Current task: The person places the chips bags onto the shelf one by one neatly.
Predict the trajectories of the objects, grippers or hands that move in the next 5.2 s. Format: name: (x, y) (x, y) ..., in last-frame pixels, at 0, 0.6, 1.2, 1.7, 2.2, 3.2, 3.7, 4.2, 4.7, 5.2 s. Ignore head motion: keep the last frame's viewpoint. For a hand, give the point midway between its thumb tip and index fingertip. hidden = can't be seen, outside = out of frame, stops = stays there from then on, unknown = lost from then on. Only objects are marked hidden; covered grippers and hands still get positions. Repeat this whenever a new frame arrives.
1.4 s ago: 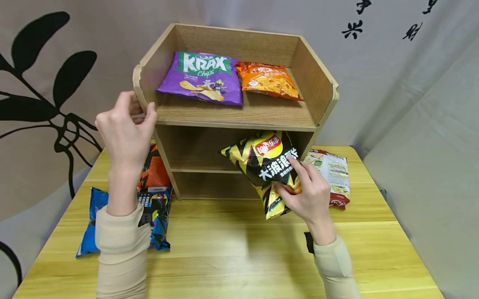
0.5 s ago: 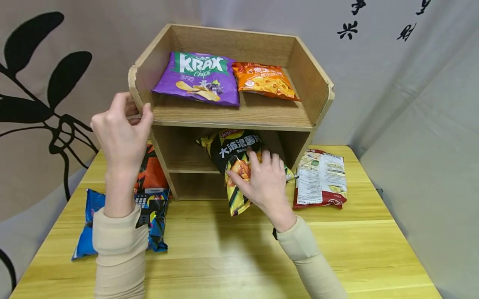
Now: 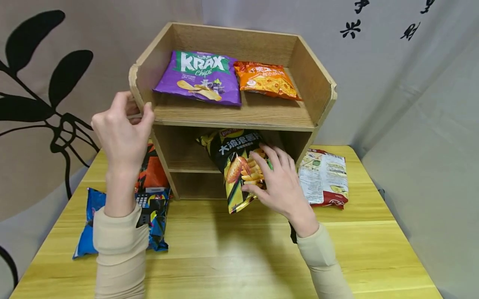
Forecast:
black and yellow Lay's chips bag: (241, 162) (231, 159) (218, 155) (213, 151) (203, 145) stops
right hand: (241, 170) (234, 175) (225, 171) (216, 167) (199, 162) (209, 167) (272, 170) (293, 177) (295, 186) (301, 189)

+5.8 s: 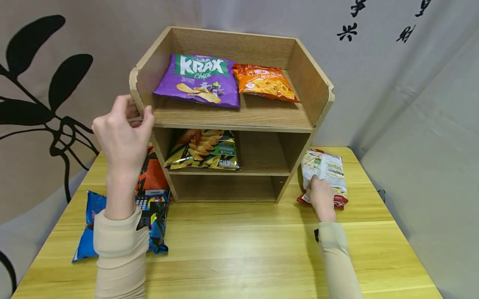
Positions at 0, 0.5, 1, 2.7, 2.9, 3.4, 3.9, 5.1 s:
red and white Chuba cassava chips bag: (323, 177) (312, 175) (310, 177) (310, 185) (310, 184) (310, 183) hidden (322, 189)
right hand: (308, 186) (313, 173) (322, 175) (336, 188) (305, 183) (295, 192) unknown

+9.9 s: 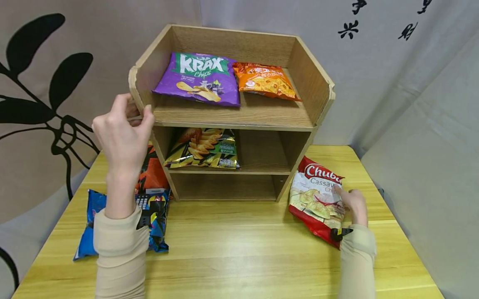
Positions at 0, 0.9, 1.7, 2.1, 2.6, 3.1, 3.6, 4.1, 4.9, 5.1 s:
red and white Chuba cassava chips bag: (318, 200) (332, 188) (339, 183) (302, 189) (268, 190) (267, 178) (263, 177) (255, 178) (246, 167) (243, 171)
right hand: (335, 192) (353, 178) (370, 178) (330, 175) (294, 172) (290, 162) (286, 161) (280, 157) (277, 145) (268, 151)

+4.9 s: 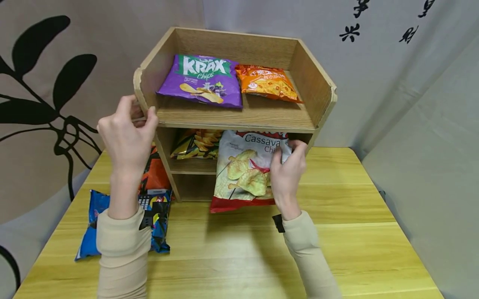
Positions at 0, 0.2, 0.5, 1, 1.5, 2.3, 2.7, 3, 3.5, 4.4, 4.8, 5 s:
red and white Chuba cassava chips bag: (248, 168) (245, 172) (246, 171) (246, 171) (246, 168) (256, 167) (252, 159) (253, 165) (254, 164) (256, 150) stops
right hand: (278, 146) (270, 152) (264, 156) (238, 181) (249, 175) (266, 162) (257, 145) (245, 150) (242, 172) (257, 161) (251, 168) (254, 163)

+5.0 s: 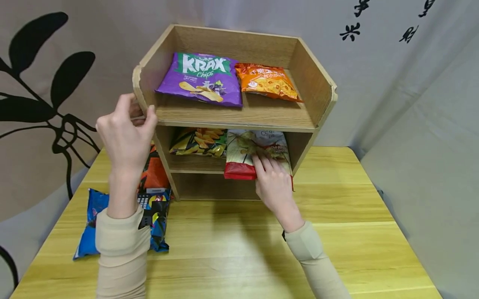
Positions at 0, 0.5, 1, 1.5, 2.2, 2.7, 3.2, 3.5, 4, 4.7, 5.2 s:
left hand: (141, 102) (141, 103) (141, 102) (142, 102) (141, 102) (142, 103) (141, 103) (141, 103) (141, 102) (150, 166) (147, 202)
right hand: (253, 163) (259, 155) (257, 161) (257, 160) (246, 162) (248, 166) (317, 128) (320, 107) (318, 115) stops

